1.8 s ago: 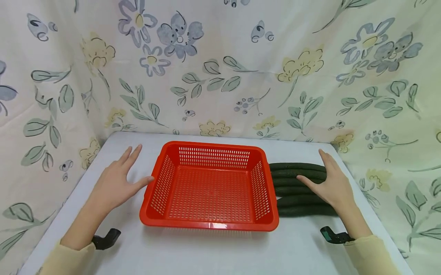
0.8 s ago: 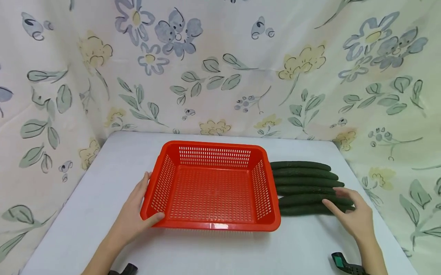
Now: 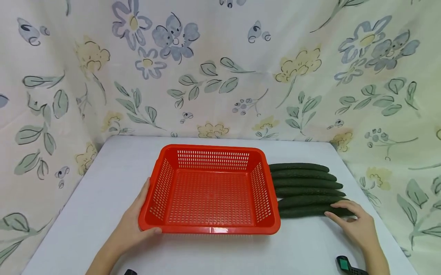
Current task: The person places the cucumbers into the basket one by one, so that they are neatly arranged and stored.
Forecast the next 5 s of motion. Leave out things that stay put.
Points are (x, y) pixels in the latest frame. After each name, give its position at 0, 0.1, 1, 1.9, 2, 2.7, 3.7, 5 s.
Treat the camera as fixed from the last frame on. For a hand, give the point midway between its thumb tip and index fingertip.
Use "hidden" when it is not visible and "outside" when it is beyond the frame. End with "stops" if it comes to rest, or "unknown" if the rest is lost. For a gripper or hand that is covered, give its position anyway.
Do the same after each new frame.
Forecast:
long dark green cucumber: (312, 211) (312, 210) (318, 213) (321, 214) (324, 214) (332, 201) (293, 156) (213, 149)
right hand: (330, 211) (330, 211) (335, 215) (339, 217) (341, 217) (354, 209) (316, 160) (230, 146)

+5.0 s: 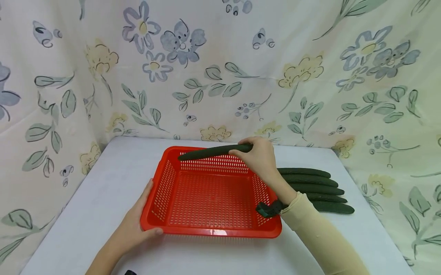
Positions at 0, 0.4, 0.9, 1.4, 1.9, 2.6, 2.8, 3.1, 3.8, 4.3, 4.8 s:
long dark green cucumber: (216, 151) (213, 159) (213, 166) (214, 172) stops
right hand: (233, 149) (224, 157) (226, 165) (229, 173) (228, 173) (228, 168) (232, 159) (252, 152) (292, 180) (308, 202) (306, 210)

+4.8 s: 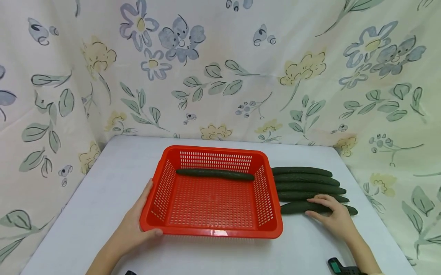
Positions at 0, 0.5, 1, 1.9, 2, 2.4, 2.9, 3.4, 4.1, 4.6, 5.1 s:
long dark green cucumber: (316, 207) (319, 209) (319, 209) (323, 197) (324, 193) (323, 180) (313, 166) (295, 153) (266, 142) (242, 139) (226, 150)
right hand: (307, 209) (308, 209) (308, 209) (313, 197) (315, 192) (316, 178) (304, 165) (286, 153) (257, 142) (232, 139) (216, 149)

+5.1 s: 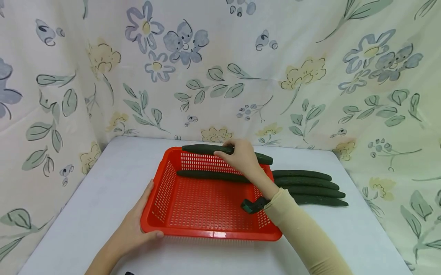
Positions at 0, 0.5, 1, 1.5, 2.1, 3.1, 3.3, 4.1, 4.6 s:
long dark green cucumber: (227, 151) (224, 165) (215, 181) stops
right hand: (217, 151) (213, 167) (206, 181) (207, 186) (214, 184) (221, 161) (235, 154) (293, 165) (302, 186)

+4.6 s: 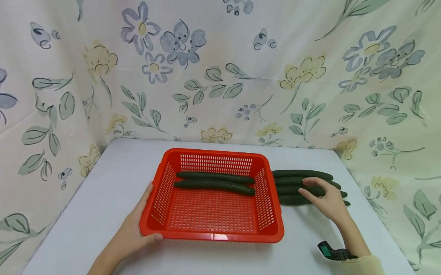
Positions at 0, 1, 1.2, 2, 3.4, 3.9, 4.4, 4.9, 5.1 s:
long dark green cucumber: (311, 199) (313, 201) (313, 201) (314, 203) (322, 190) (314, 172) (293, 155) (270, 144) (260, 142)
right hand: (303, 186) (305, 204) (305, 204) (307, 206) (316, 190) (309, 170) (288, 155) (265, 145) (255, 143)

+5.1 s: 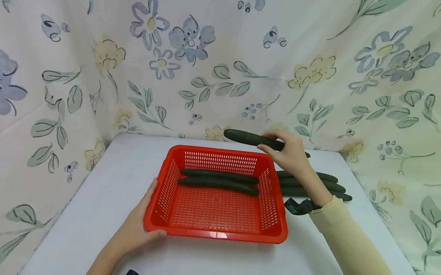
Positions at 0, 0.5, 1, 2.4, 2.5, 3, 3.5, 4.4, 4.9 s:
long dark green cucumber: (267, 142) (244, 143) (226, 150) (217, 187) (218, 188) (219, 190) stops
right hand: (261, 143) (237, 143) (217, 150) (208, 189) (208, 189) (208, 191) (209, 191) (247, 154) (273, 159)

